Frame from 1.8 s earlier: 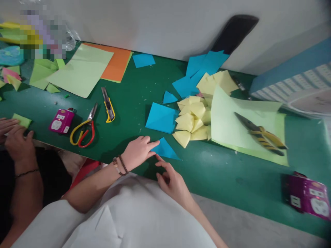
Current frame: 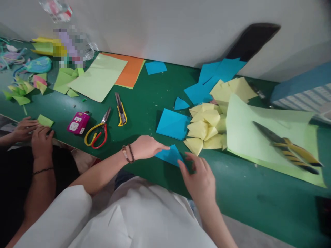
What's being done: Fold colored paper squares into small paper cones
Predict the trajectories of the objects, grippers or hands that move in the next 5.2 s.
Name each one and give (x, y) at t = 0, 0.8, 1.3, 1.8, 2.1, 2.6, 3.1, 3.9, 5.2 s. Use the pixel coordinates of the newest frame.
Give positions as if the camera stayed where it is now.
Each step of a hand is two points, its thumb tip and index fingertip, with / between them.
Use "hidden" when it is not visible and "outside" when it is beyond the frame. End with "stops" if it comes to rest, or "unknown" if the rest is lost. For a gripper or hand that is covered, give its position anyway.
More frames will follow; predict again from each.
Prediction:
blue folded paper: (171, 155) (176, 163) (168, 162) (169, 157) (170, 155) (171, 155) (171, 155) (172, 156) (175, 157)
left hand: (161, 149)/(168, 149) (158, 158)/(169, 164) (150, 160)/(157, 164) (162, 170)/(160, 167) (163, 157)/(169, 152) (164, 153)/(172, 149) (163, 153)/(172, 149) (165, 155)/(171, 149) (165, 158)/(171, 149)
right hand: (178, 160)/(183, 153) (189, 175)/(178, 168) (183, 174)/(174, 171) (181, 165)/(176, 162) (180, 159)/(174, 154) (182, 160)/(174, 153) (182, 159)/(174, 152) (181, 158)/(173, 152) (188, 181)/(187, 179)

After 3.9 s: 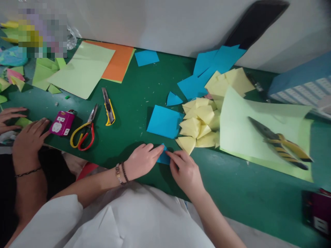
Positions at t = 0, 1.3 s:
right hand: (172, 158)/(165, 152) (179, 181)/(178, 179)

